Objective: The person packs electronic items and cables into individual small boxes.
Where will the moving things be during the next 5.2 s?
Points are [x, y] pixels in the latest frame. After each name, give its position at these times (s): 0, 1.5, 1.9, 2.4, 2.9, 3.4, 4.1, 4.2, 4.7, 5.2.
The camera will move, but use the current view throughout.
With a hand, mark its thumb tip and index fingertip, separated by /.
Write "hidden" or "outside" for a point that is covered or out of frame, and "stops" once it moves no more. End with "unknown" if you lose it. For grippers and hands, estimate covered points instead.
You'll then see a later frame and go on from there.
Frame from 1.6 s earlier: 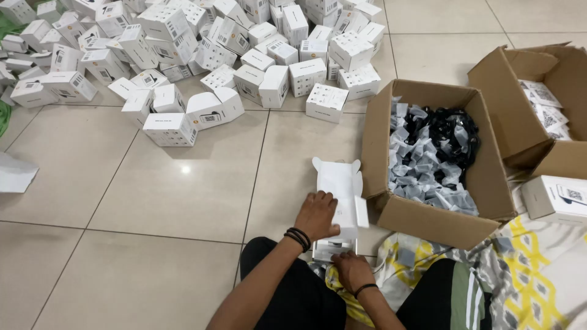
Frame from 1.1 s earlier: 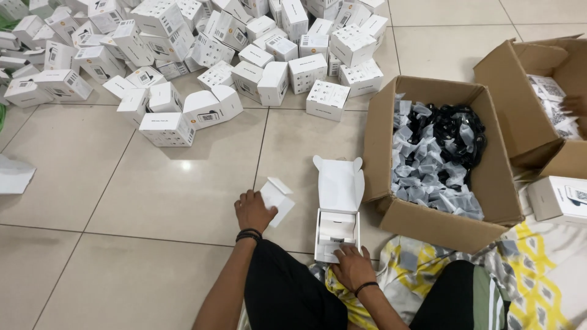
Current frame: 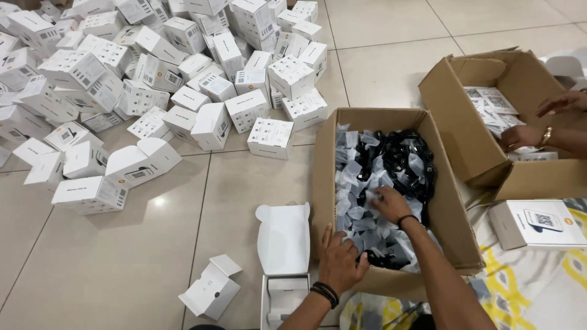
coiled black cable: hidden [293, 283] [298, 307] hidden hidden hidden [295, 311] [295, 311] [298, 303] [299, 303]
plastic-wrapped charger: [372, 196] [336, 305] [327, 318] [312, 319] [305, 314] [307, 311] [317, 304] [314, 302] [311, 291] [312, 287]
left hand: [365, 256]/[355, 255] [298, 276]/[301, 272] [300, 299]/[297, 285] [302, 309]/[301, 309] [296, 301]/[298, 302] [295, 300]/[297, 300] [289, 304]/[287, 291] [289, 305]/[288, 289] [293, 312]/[293, 284] [295, 317]/[294, 283]
right hand: [372, 206]/[373, 196] [333, 282]/[327, 275] [339, 312]/[336, 297] outside/[321, 312] [308, 321]/[305, 305] [309, 317]/[309, 310] [323, 300]/[323, 304] [318, 298]/[318, 304] [313, 288]/[313, 295] [315, 288]/[316, 280]

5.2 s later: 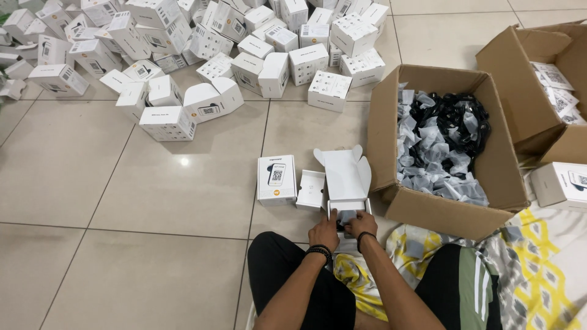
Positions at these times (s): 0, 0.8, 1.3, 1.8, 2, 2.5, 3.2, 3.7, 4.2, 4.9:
white cardboard insert: [311, 190] [308, 184] [313, 191] [354, 214] [351, 219] [349, 217] [345, 215] [345, 215] hidden hidden
left hand: [333, 236]/[334, 210] [316, 199]/[286, 188] [310, 209]/[285, 183] [343, 226]/[331, 192] [339, 227]/[329, 196] [339, 229]/[334, 202] [335, 201]/[323, 188] [304, 180]/[322, 188] [318, 201]/[323, 197] [331, 211]/[327, 198]
right hand: [350, 219]/[350, 214] [351, 230]/[357, 216] [367, 216]/[371, 205] [374, 216]/[376, 203] [370, 224]/[371, 208] [364, 240]/[373, 215] [362, 213]/[372, 199] [385, 181]/[369, 185] [387, 193]/[369, 195] [373, 204]/[368, 195]

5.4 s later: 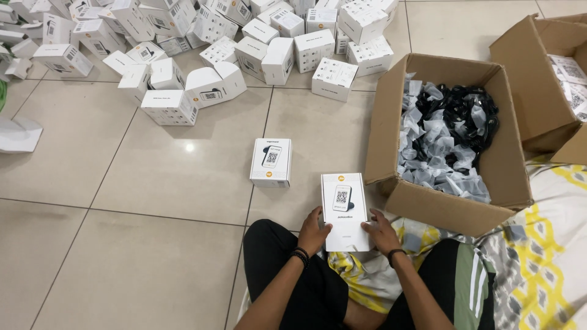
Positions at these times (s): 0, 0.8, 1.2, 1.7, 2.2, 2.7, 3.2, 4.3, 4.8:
white product box: [344, 209] [350, 209] [346, 201] [370, 197] outside outside stops
white product box: [271, 162] [271, 162] [271, 162] [271, 162] [271, 162] [271, 162] [287, 165] [330, 201] [339, 201]
left hand: [332, 224]/[321, 206] [329, 203]/[325, 194] [329, 204]/[322, 197] [356, 210]/[340, 184] [555, 228]/[556, 190] [361, 185]/[358, 170] [303, 194]/[289, 173] [306, 196]/[305, 194] [320, 205]/[316, 194]
right hand: [364, 223]/[372, 209] [377, 207]/[373, 209] [369, 212]/[371, 201] [400, 208]/[392, 201] outside [445, 173]/[439, 170] [330, 197]/[326, 196] [342, 212]/[355, 201] [358, 211]/[366, 213]

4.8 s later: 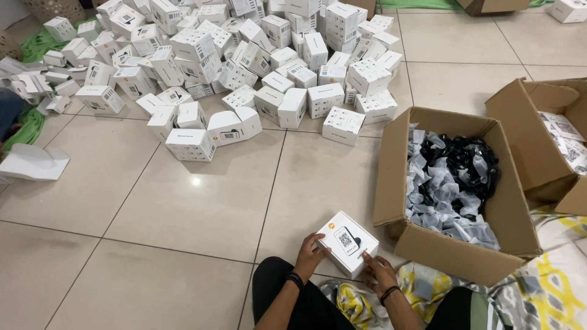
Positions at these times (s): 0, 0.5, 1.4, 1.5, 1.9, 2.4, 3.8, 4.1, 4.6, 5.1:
white product box: [347, 243] [358, 242] [361, 252] [356, 255] [354, 258] [353, 257] [353, 258] [353, 261] [351, 256] [351, 247]
white cardboard insert: hidden hidden hidden [354, 254] [354, 254] [355, 254] [358, 258] [358, 241] [289, 241] [291, 232]
left hand: [327, 247]/[323, 235] [353, 300]/[353, 258] [348, 242]/[351, 234] [346, 216]/[337, 197] [345, 234]/[356, 213] [349, 268]/[346, 243] [350, 266]/[348, 248] [351, 256]/[344, 232] [284, 249]/[278, 232] [350, 229]/[352, 216]
right hand: [365, 254]/[373, 257] [384, 261]/[387, 260] [349, 281]/[348, 260] [350, 284]/[345, 260] [346, 290]/[345, 266] [350, 290]/[349, 282] [349, 298]/[348, 285] [349, 297]/[349, 285] [356, 283]/[361, 269] [416, 199]/[423, 197]

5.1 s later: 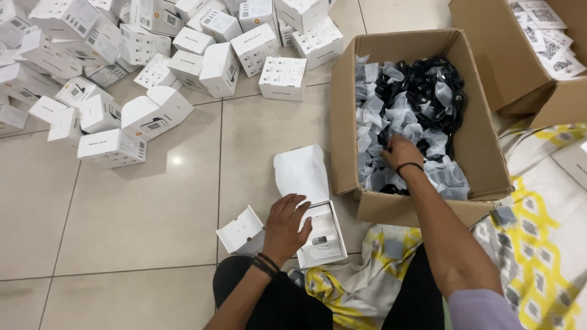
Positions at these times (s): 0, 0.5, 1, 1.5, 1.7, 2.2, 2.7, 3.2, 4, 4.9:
white cardboard insert: [241, 232] [241, 232] [241, 232] [241, 232] [241, 232] [241, 232] [241, 232] [241, 232] [244, 238] [317, 225]
coiled black cable: [389, 147] [444, 158] [373, 220] [307, 260] [305, 265] [299, 280] [299, 280] [299, 280] [299, 280] hidden
plastic-wrapped charger: hidden hidden [336, 173] [299, 236] [306, 229] [317, 243] [333, 230] [329, 218] [316, 220] hidden
left hand: [309, 219]/[308, 204] [385, 160]/[383, 159] [335, 183]/[332, 176] [298, 250]/[298, 239] [307, 249]/[312, 243] [307, 228]/[307, 232] [315, 238]/[313, 218] [314, 241]/[312, 212] [273, 236]/[252, 218] [299, 234]/[296, 218]
right hand: [385, 151]/[392, 146] [435, 189]/[442, 191] [380, 226]/[385, 227] [331, 226]/[330, 217] [314, 246]/[314, 236] [322, 259]/[324, 228] [334, 229]/[335, 232] [331, 215]/[330, 220] [308, 225]/[309, 209] [340, 226]/[345, 209]

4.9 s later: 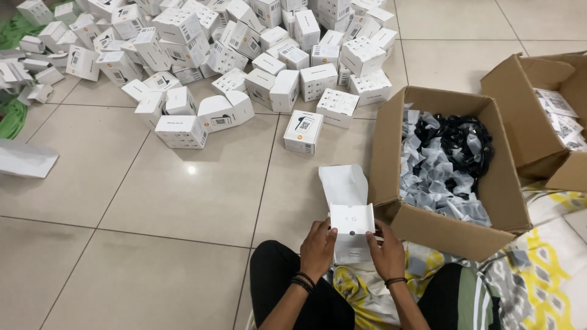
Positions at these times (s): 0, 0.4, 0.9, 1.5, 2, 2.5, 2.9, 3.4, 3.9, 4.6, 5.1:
white product box: [353, 237] [353, 237] [353, 237] [353, 237] [351, 240] [346, 238] [345, 240] [347, 222] [347, 234] stops
white cardboard insert: [351, 225] [353, 229] [354, 231] [352, 236] [351, 239] [349, 233] [345, 233] [345, 233] hidden hidden hidden
left hand: [334, 229]/[332, 217] [338, 235]/[335, 225] [332, 234]/[335, 227] [336, 242]/[335, 238] [336, 241]/[330, 235] [337, 248]/[346, 235] [327, 203]/[316, 199] [308, 194]/[324, 199] [335, 235]/[316, 220] [327, 232]/[320, 226] [322, 228]/[321, 223]
right hand: [368, 233]/[374, 221] [367, 236]/[374, 225] [368, 238]/[375, 225] [368, 247]/[375, 236] [368, 253]/[374, 237] [362, 266]/[367, 232] [355, 218]/[366, 207] [386, 196]/[369, 197] [356, 234]/[366, 214] [375, 231]/[369, 223] [368, 229]/[366, 220]

